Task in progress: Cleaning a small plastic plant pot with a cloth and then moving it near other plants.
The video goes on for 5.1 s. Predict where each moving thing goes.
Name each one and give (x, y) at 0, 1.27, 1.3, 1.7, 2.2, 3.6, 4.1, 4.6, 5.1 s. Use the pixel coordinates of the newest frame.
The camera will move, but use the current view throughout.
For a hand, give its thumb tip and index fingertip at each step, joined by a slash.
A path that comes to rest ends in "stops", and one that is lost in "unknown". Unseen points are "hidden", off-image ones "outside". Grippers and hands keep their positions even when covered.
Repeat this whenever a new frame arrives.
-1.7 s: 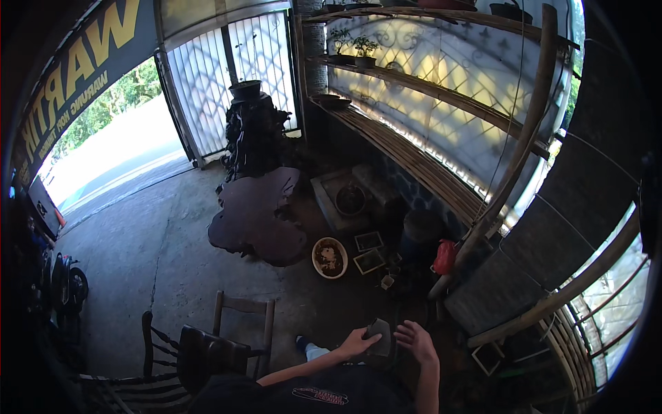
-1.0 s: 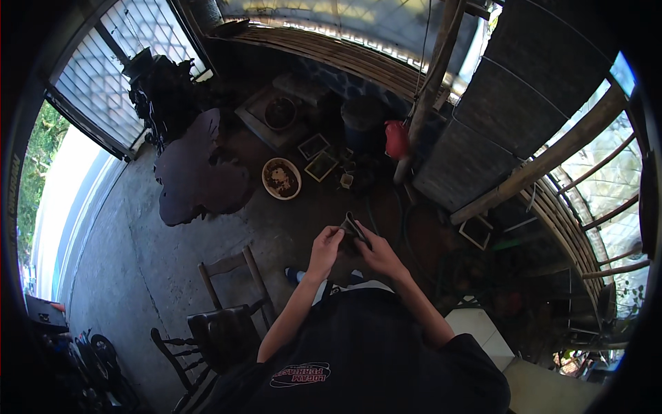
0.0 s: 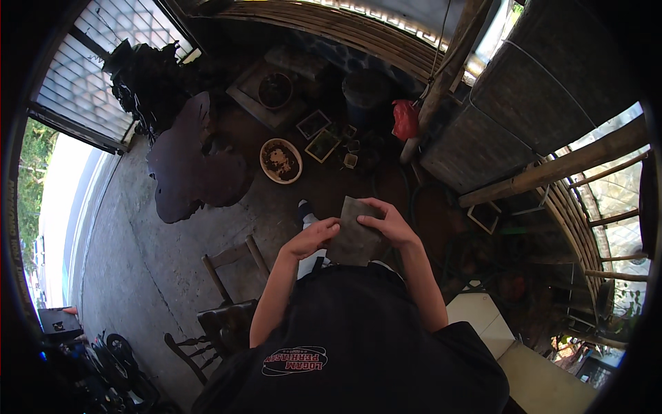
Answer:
folded grey cloth: (356, 232) (317, 148) (317, 155) (331, 185) (356, 186) (360, 176) (352, 167) (358, 170) (343, 171)
left hand: (338, 224)/(342, 222) (308, 140)/(309, 140) (307, 148)/(307, 148) (323, 183)/(321, 181) (350, 184)/(350, 182) (356, 161)/(356, 155) (355, 155)/(353, 157) stops
right hand: (360, 216)/(355, 201) (312, 150)/(319, 151) (313, 157)/(320, 157) (330, 184)/(330, 180) (356, 187)/(357, 185) (358, 171)/(358, 168) (350, 173)/(351, 160) (355, 177)/(357, 164) (344, 178)/(340, 168)

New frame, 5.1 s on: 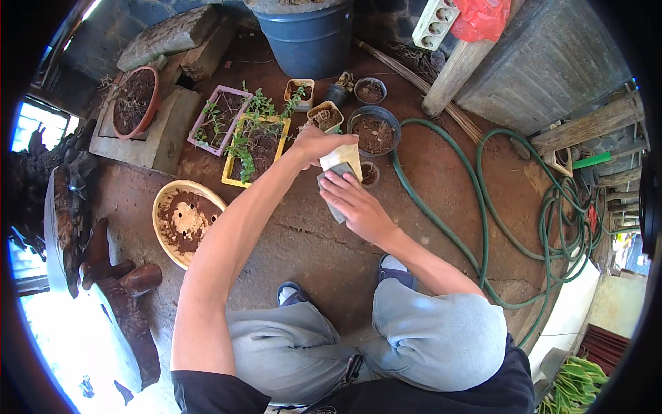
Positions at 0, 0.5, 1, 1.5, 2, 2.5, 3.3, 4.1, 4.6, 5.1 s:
folded grey cloth: (336, 191) (389, 168) (380, 158) (350, 190) (389, 159) (371, 175) (350, 191) (348, 197) (374, 166) (385, 172)
small square cream plastic pot: (342, 162) (362, 157) (336, 165) (336, 159) (337, 174) (350, 180) (339, 184) (356, 166) (350, 164) (347, 181)
left hand: (354, 140)/(339, 151) (354, 144)/(347, 147) (341, 156)/(339, 155) (335, 148)/(331, 150) (332, 167)/(312, 143) (335, 210)/(324, 146) (338, 217)/(332, 162) (340, 194)/(342, 140) (345, 198)/(329, 135) (339, 205)/(333, 165)
right hand: (347, 207)/(325, 189) (382, 167)/(380, 153) (375, 172)/(376, 147) (360, 203)/(337, 182) (391, 166)/(388, 149) (366, 186)/(369, 160) (357, 213)/(338, 194) (353, 215)/(332, 199) (386, 177)/(374, 150) (389, 177)/(386, 160)

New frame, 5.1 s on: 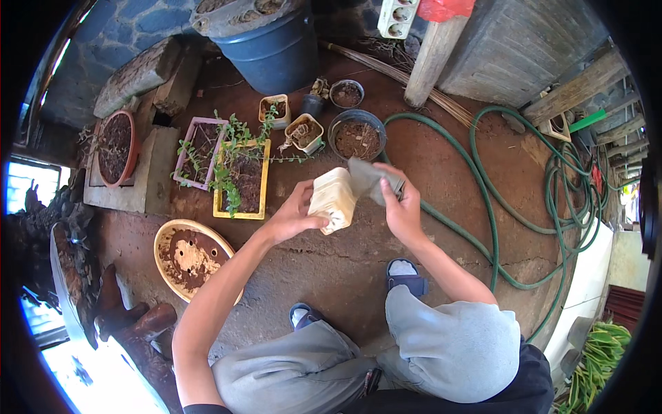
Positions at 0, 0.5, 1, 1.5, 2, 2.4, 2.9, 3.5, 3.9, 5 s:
folded grey cloth: (372, 180) (367, 179) (351, 212) (339, 206) (369, 172) (340, 200) (373, 168) (338, 216) (358, 177) (342, 192)
small square cream plastic pot: (332, 200) (335, 190) (326, 193) (341, 179) (334, 189) (327, 181) (321, 191) (323, 180) (330, 194) (323, 180)
left hand: (330, 223)/(318, 179) (333, 218)/(318, 155) (322, 221)/(314, 159) (330, 209)/(325, 144) (329, 217)/(314, 159) (331, 214)/(317, 162) (324, 217)/(306, 162) (328, 206)/(301, 155) (330, 220)/(313, 162) (330, 210)/(314, 151)
right hand: (378, 184)/(371, 166) (368, 193)/(357, 168) (360, 228)/(343, 203) (349, 224)/(328, 209) (371, 186)/(361, 162) (348, 224)/(324, 208) (376, 181)/(371, 157) (353, 231)/(325, 221) (365, 191)/(350, 169) (356, 210)/(333, 188)

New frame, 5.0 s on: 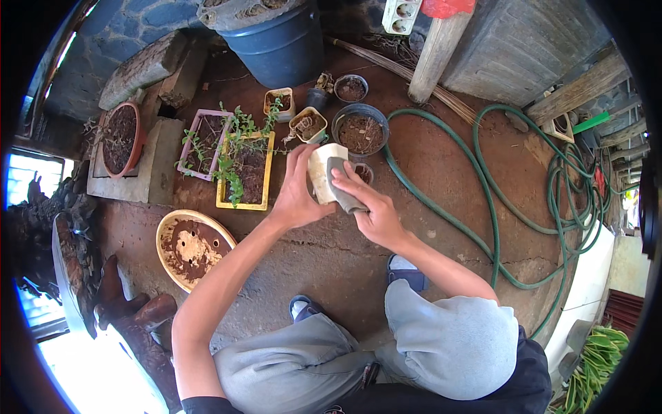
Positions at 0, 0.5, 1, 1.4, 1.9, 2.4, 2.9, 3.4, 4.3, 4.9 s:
folded grey cloth: (344, 185) (366, 171) (338, 204) (367, 165) (357, 183) (356, 192) (355, 185) (368, 178) (372, 176) (365, 176)
small square cream plastic pot: (326, 173) (324, 185) (327, 181) (333, 184) (329, 187) (328, 182) (334, 181) (341, 184) (339, 183) (335, 178)
left hand: (332, 203)/(317, 144) (329, 210)/(311, 159) (333, 213)/(314, 158) (334, 212)/(311, 159) (332, 205)/(310, 167) (336, 204)/(312, 166) (333, 205)/(318, 154) (343, 218)/(316, 157) (338, 207)/(328, 161) (330, 175)/(319, 162)
right hand: (358, 204)/(336, 181) (367, 181)/(358, 159) (352, 222)/(331, 197) (374, 181)/(363, 153) (367, 198)/(354, 171) (362, 202)/(348, 181) (359, 204)/(348, 173) (361, 183)/(358, 168) (364, 178)/(359, 167) (361, 184)/(358, 163)

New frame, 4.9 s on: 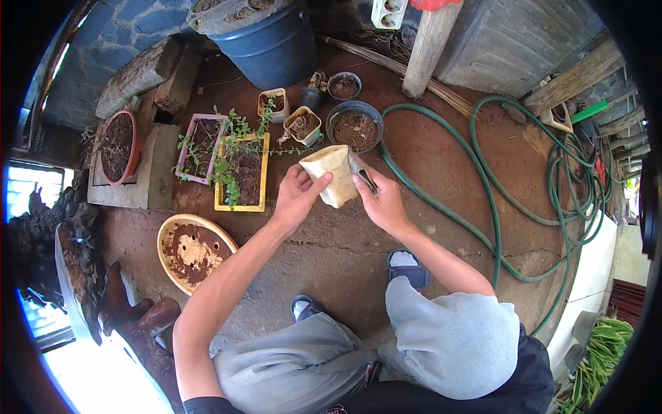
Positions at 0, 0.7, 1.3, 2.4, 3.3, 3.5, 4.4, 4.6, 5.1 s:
folded grey cloth: (362, 173) (347, 180) (360, 166) (348, 175) (359, 175) (365, 165) (361, 165) (365, 163) (344, 177)
small square cream plastic pot: (332, 176) (326, 176) (331, 175) (326, 178) (324, 177) (321, 177) (329, 180) (337, 175) (316, 170)
left hand: (327, 173)/(316, 161) (322, 169)/(319, 162) (313, 165)/(322, 162) (341, 178)/(326, 161) (324, 170)/(320, 163) (323, 171)/(318, 165) (322, 176)/(325, 169) (326, 171)/(323, 162) (317, 168)/(313, 155)
right hand: (358, 181)/(355, 160) (355, 204)/(334, 180) (361, 178)/(357, 155) (351, 191)/(347, 167) (359, 176)/(351, 168) (364, 170)/(358, 161) (361, 168)/(352, 160) (361, 169)/(355, 159) (352, 193)/(344, 170)

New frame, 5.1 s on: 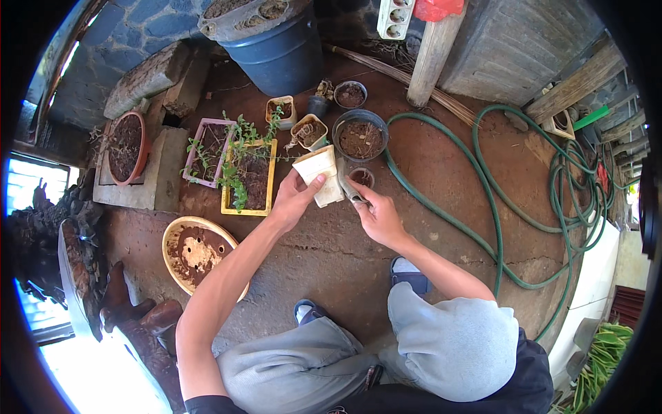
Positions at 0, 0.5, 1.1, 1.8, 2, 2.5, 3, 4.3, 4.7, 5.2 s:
folded grey cloth: (349, 183) (366, 167) (366, 165) (373, 174) (371, 176) (359, 178) (357, 164) (351, 176) (367, 179) (348, 172)
small square cream plastic pot: (321, 176) (338, 182) (328, 178) (326, 180) (341, 184) (332, 180) (325, 179) (335, 195) (337, 184) (320, 172)
left hand: (322, 174)/(318, 162) (331, 179)/(330, 170) (330, 177)/(321, 166) (325, 180)/(321, 173) (334, 185)/(339, 176) (336, 180)/(327, 169) (327, 181)/(323, 175) (341, 199)/(329, 192) (334, 187)/(336, 180) (328, 174)/(323, 169)
right hand: (356, 200)/(348, 177) (363, 174)/(358, 162) (366, 181)/(363, 161) (380, 176)/(375, 167) (372, 173)/(365, 165) (354, 192)/(356, 184) (357, 184)/(363, 173) (367, 191)/(348, 176) (366, 177)/(360, 161) (355, 197)/(341, 171)

